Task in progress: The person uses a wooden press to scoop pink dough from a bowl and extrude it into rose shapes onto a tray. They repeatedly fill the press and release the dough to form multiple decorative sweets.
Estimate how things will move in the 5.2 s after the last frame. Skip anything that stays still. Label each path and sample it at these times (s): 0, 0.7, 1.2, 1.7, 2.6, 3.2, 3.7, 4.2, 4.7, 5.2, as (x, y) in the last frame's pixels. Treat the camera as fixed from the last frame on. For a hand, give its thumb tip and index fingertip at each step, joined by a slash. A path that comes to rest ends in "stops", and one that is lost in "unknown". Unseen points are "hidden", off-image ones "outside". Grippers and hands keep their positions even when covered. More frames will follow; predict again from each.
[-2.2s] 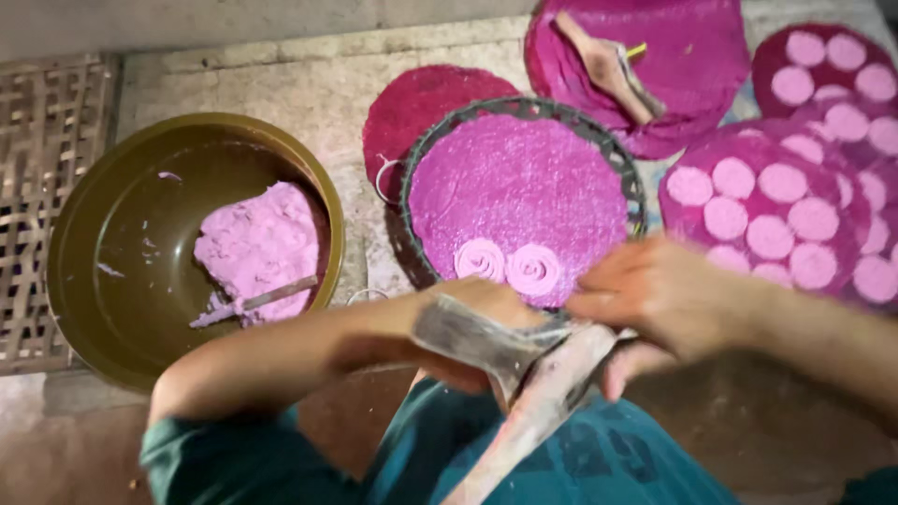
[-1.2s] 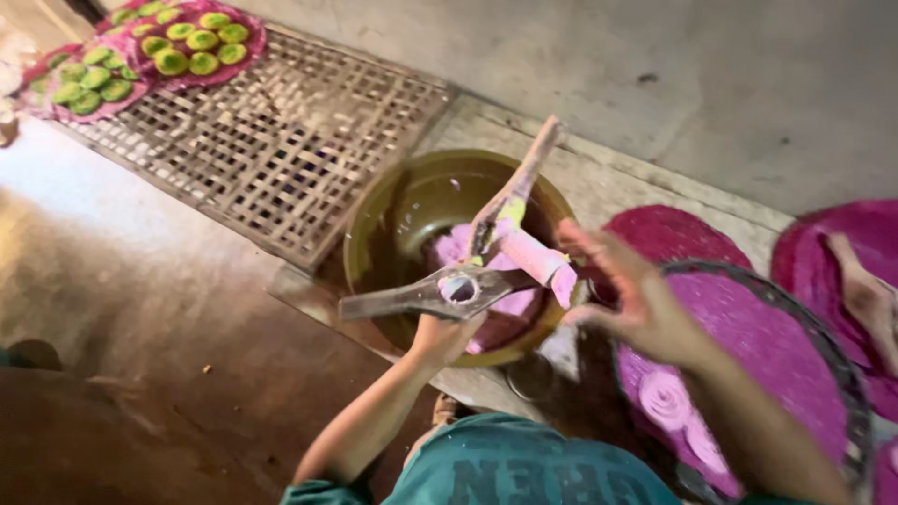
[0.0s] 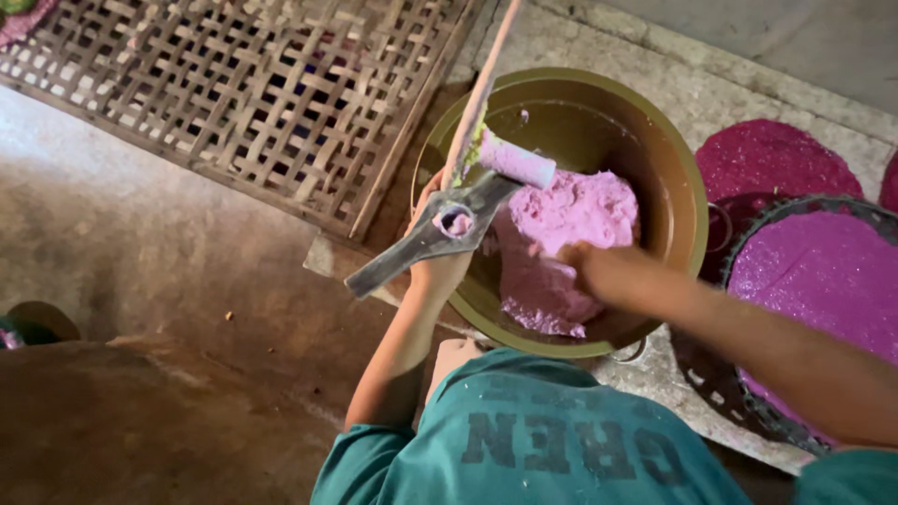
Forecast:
dark wooden press half with copper barrel: (453, 224) (448, 205) (512, 263) (499, 240) (473, 195) (493, 185) (824, 380) (870, 389) outside (853, 325)
light wooden press half with white plunger: (467, 140) (458, 135) (564, 195) (533, 183) (485, 117) (564, 82) outside outside outside outside
flat dough spatula: (558, 267) (588, 312) (621, 265) (607, 265) (534, 262) (538, 273) stops
round black basket tray with purple liner: (828, 323) (828, 323) (828, 323) (828, 323) (828, 323) (828, 323) (828, 323) (828, 323) (778, 305) (835, 289)
left hand: (485, 214)/(449, 173) (477, 201)/(449, 173) (533, 264)/(526, 227) (527, 260)/(514, 222) (493, 196)/(474, 169) (525, 218)/(527, 181) (833, 423)/(841, 393) (840, 455)/(865, 433) (698, 247)/(694, 231) (844, 202)/outside
right hand: (574, 264)/(577, 267) (634, 323)/(602, 315) (680, 274)/(654, 262) (693, 293)/(667, 272) (586, 290)/(574, 266) (608, 318)/(589, 255) outside outside outside outside/(843, 380)

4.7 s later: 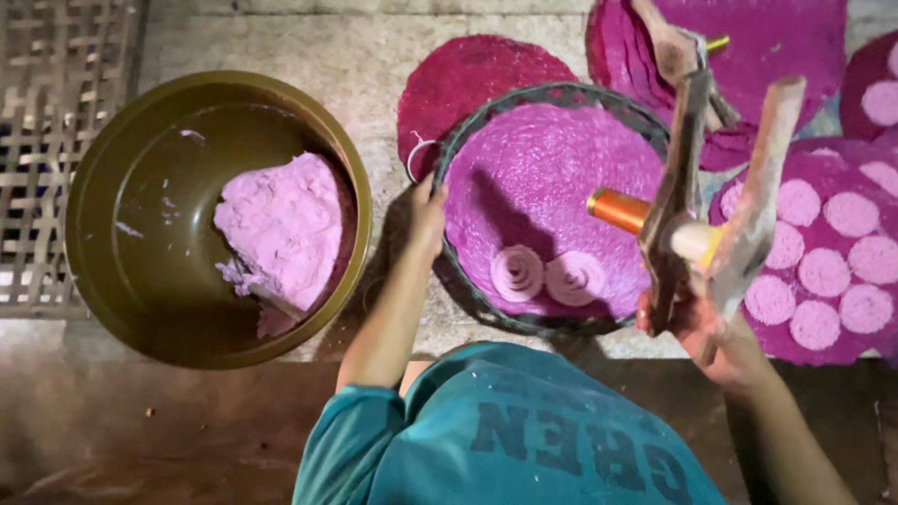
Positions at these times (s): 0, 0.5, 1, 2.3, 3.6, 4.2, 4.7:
dark wooden press half with copper barrel: (668, 224) (501, 244) (491, 220) (523, 211) (537, 188) (580, 185) (631, 214)
light wooden press half with white plunger: (737, 245) (548, 223) (527, 203) (557, 193) (581, 182) (624, 184) (676, 222)
left hand: (448, 188)/(446, 171) (395, 141)/(480, 108) (401, 128)/(425, 138) (417, 120)/(447, 131) (497, 179)/(522, 179) (500, 209)/(500, 184) (493, 216)/(494, 192)
right hand: (717, 323)/(655, 276) (601, 256)/(558, 284) (561, 230)/(564, 259) (593, 221)/(611, 263) (608, 213)/(612, 245) (645, 226)/(619, 256) (688, 277)/(627, 246)

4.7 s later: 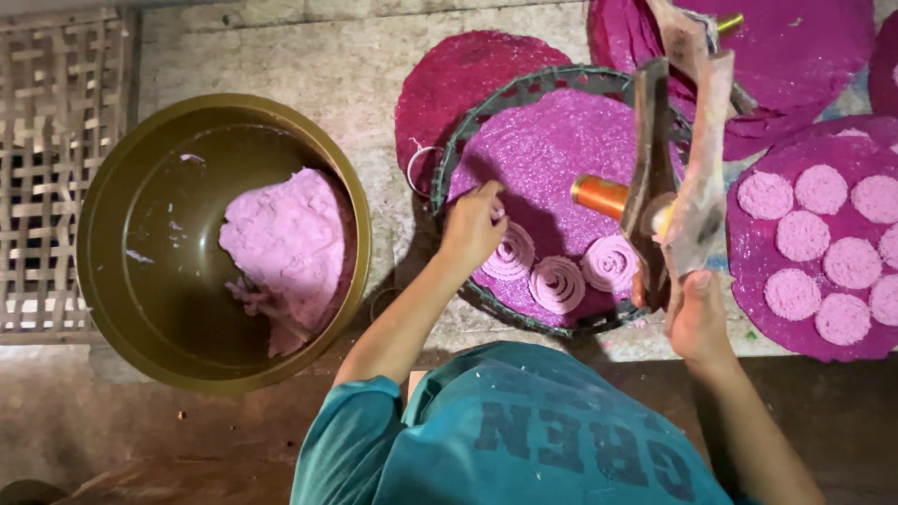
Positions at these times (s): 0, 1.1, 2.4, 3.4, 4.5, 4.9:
dark wooden press half with copper barrel: (645, 210) (709, 236) (502, 227) (508, 214) (518, 227) (472, 237)
light wooden press half with white plunger: (695, 217) (765, 259) (525, 205) (543, 192) (555, 206) (499, 215)
round black basket tray with purple liner: (567, 199) (544, 206) (525, 192) stops
left hand: (503, 216)/(503, 192) (471, 259)/(487, 229) (377, 141)/(412, 161) (415, 156)/(461, 164) (368, 220)/(402, 157) (366, 162)/(403, 181)
right hand: (709, 277)/(644, 243) (757, 326)/(693, 268) (566, 224)/(577, 244) (578, 218)/(578, 228) (591, 227)/(605, 257) (529, 231)/(534, 228)

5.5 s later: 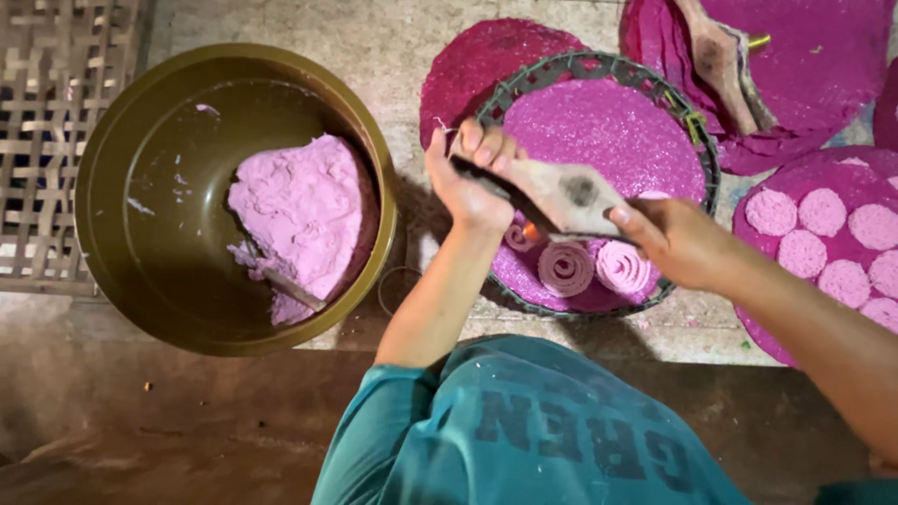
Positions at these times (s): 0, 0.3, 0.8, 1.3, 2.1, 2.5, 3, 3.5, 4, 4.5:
dark wooden press half with copper barrel: (547, 217) (506, 215) (513, 195) (553, 204) (547, 243) (571, 282) (593, 254) (592, 231) (623, 217) (674, 231)
light wooden press half with white plunger: (577, 194) (537, 193) (546, 172) (581, 182) (573, 221) (606, 258) (632, 235) (625, 218) (659, 209) (709, 230)
left hand: (435, 133)/(467, 153) (394, 122)/(431, 145) (407, 93)/(441, 121) (450, 116)/(475, 138) (449, 143)/(471, 168) (454, 150)/(482, 186) (496, 121)/(534, 152) (533, 245)/(562, 214) (535, 250)/(549, 237) (536, 227)/(538, 221)
right hand: (613, 212)/(622, 228) (574, 216)/(567, 217) (583, 191)/(580, 189) (622, 199)/(631, 217) (609, 237)/(621, 264) (646, 287)/(663, 323) (673, 265)/(676, 297) (667, 249)/(670, 286) (696, 248)/(673, 281) (738, 273)/(687, 290)

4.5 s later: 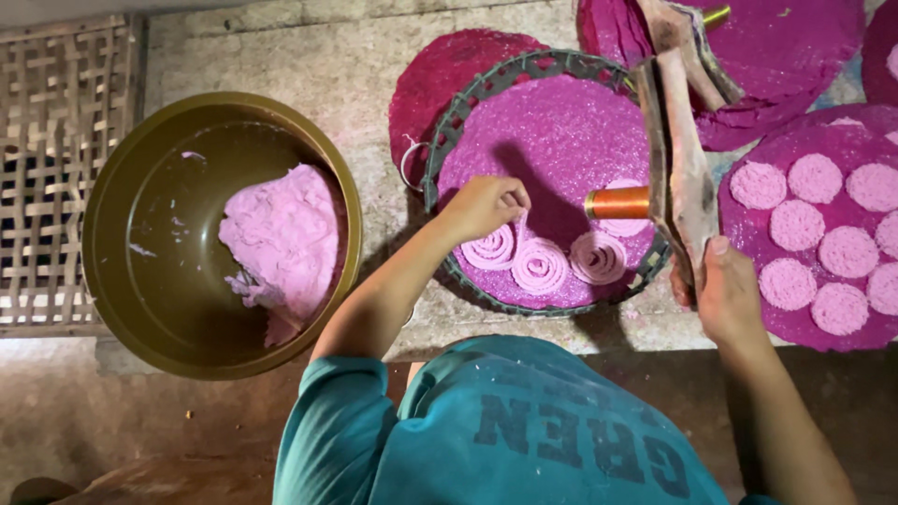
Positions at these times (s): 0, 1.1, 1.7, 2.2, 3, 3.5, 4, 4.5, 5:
dark wooden press half with copper barrel: (657, 201) (662, 206) (661, 207) (659, 204) (675, 206) (601, 204) (463, 437) (143, 358) (46, 333)
light wooden press half with white plunger: (692, 196) (693, 199) (690, 199) (686, 198) (704, 200) (635, 196) (517, 456) (280, 325) outside
flat dough spatula: (272, 303) (272, 303) (272, 303) (272, 303) (272, 303) (272, 303) (272, 303) (254, 298) (238, 294)
left hand: (520, 212)/(522, 206) (512, 201)/(513, 195) (501, 203)/(500, 198) (361, 185)/(373, 179) (494, 235)/(508, 211) (528, 231)/(538, 167) (493, 423)/(508, 397) (164, 389)/(184, 350) (65, 309)/(17, 291)
right hand: (724, 238)/(677, 261) (717, 245)/(667, 271) (714, 248)/(661, 269) (710, 250)/(659, 270) (723, 254)/(669, 268) (649, 258)/(645, 253) (559, 449)/(557, 381) (290, 273)/(293, 264) (266, 303)/(277, 300)

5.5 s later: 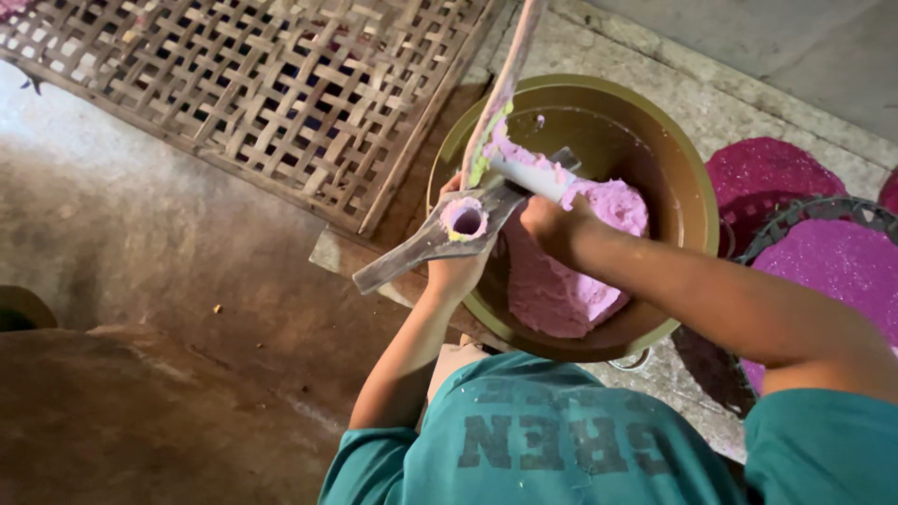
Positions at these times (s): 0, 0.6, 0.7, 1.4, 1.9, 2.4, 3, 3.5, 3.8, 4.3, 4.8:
dark wooden press half with copper barrel: (463, 220) (461, 204) (469, 203) (527, 246) (532, 251) (531, 250) (526, 241) (484, 197) (503, 195) (498, 196) (758, 379)
light wooden press half with white plunger: (488, 143) (477, 135) (485, 132) (574, 206) (576, 203) (606, 202) (590, 188) (507, 109) (505, 95) (560, 104) outside
flat dough spatula: (539, 287) (565, 316) (594, 294) (591, 263) (593, 268) (601, 261) (585, 256) (533, 238) (545, 196) (538, 297) (538, 297)
left hand: (499, 217)/(473, 178) (494, 203)/(464, 164) (498, 207)/(471, 169) (539, 278)/(542, 215) (541, 267)/(541, 223) (564, 259)/(565, 202) (548, 255)/(547, 210) (499, 190)/(474, 150) (519, 190)/(500, 144) (534, 229)/(531, 198) (769, 425)/(786, 378)
right hand: (541, 228)/(541, 227) (602, 326)/(580, 303) (637, 307)/(607, 291) (653, 297)/(628, 268) (653, 298)/(637, 275) (616, 277)/(613, 263) (610, 266)/(609, 253) (576, 280)/(563, 248) (586, 248)/(584, 224) (619, 286)/(595, 257) outside

